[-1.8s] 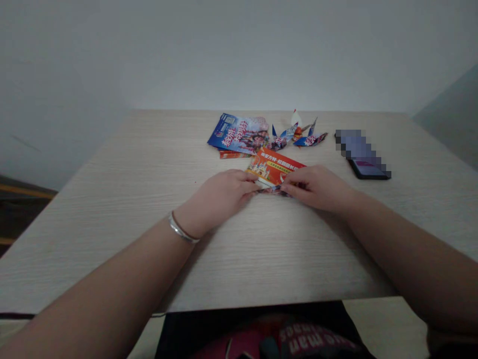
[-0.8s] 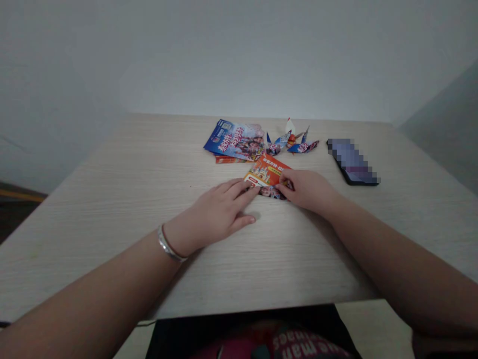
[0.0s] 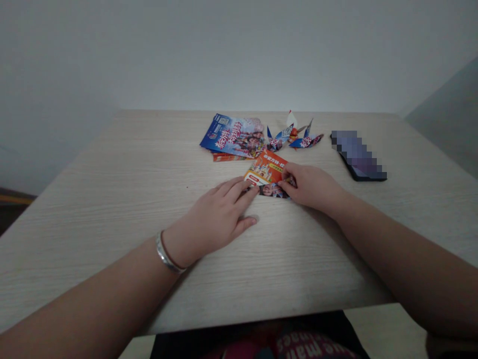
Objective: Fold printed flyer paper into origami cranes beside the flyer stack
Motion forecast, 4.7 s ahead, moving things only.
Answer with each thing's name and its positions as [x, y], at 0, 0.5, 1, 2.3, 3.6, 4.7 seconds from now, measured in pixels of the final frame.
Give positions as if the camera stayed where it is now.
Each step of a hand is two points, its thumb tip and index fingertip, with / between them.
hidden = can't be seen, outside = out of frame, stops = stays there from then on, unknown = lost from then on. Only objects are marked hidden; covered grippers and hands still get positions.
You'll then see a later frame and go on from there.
left hand: [259, 222]/[257, 190] [260, 226]/[263, 195] [260, 226]/[260, 197] [249, 216]/[246, 198] [260, 228]/[263, 200] [263, 235]/[270, 202]
right hand: [281, 182]/[285, 182] [289, 182]/[292, 182] [273, 190]/[280, 190] [274, 187]/[280, 191] [273, 186]/[281, 176] [277, 177]/[285, 178]

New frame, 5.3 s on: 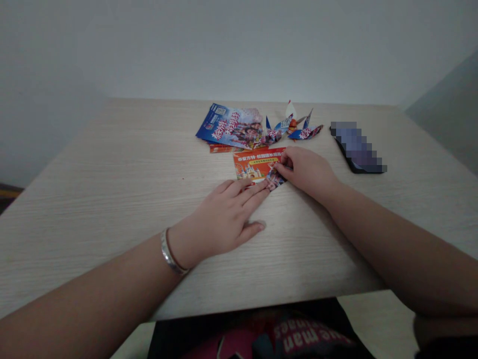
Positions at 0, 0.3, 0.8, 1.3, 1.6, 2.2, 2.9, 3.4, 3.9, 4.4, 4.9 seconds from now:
left hand: [265, 227]/[269, 192] [266, 228]/[271, 193] [266, 228]/[269, 194] [265, 231]/[271, 196] [264, 231]/[270, 196] [249, 225]/[260, 207] [254, 206]/[252, 199] [257, 191]/[248, 193] [249, 188]/[239, 194] [238, 184]/[233, 190] [252, 192]/[248, 193]
right hand: [276, 164]/[283, 167] [276, 167]/[282, 166] [270, 184]/[283, 169] [293, 174]/[298, 170] [291, 164]/[293, 164] [270, 181]/[276, 176] [271, 186]/[273, 186] [264, 190]/[260, 191] [283, 183]/[280, 183] [299, 163]/[294, 161] [262, 192]/[262, 194]

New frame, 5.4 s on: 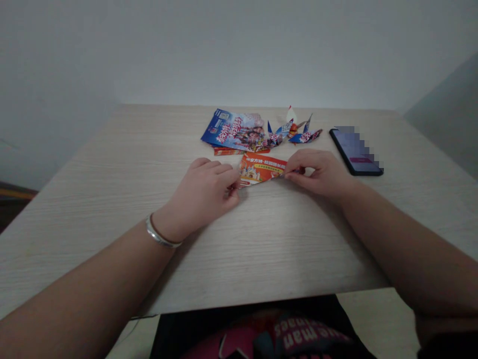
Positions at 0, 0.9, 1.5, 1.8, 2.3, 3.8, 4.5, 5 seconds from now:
orange printed flyer sheet: [260, 169] [259, 184] [258, 188] [255, 188] [249, 180] [242, 180] stops
left hand: [235, 190]/[232, 193] [249, 199]/[256, 187] [250, 206]/[258, 186] [251, 228]/[255, 184] [248, 208]/[250, 189] [242, 200]/[248, 187] [236, 199]/[244, 190] [237, 197]/[247, 184]
right hand: [286, 177]/[284, 179] [279, 175]/[272, 179] [268, 188]/[262, 174] [272, 197]/[262, 184] [272, 200]/[264, 191] [263, 190]/[257, 186] stops

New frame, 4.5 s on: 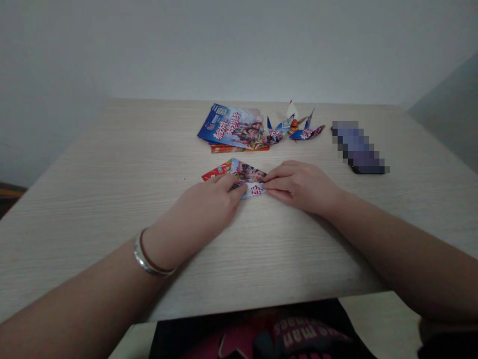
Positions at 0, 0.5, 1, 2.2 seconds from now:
orange printed flyer sheet: [242, 178] [240, 178] [233, 178] [228, 176]
left hand: [236, 201]/[244, 190] [238, 199]/[248, 184] [237, 195]/[245, 181] [253, 209]/[258, 181]
right hand: [266, 191]/[264, 190] [265, 189]/[261, 188] [260, 186]/[255, 186] [275, 182]/[267, 184]

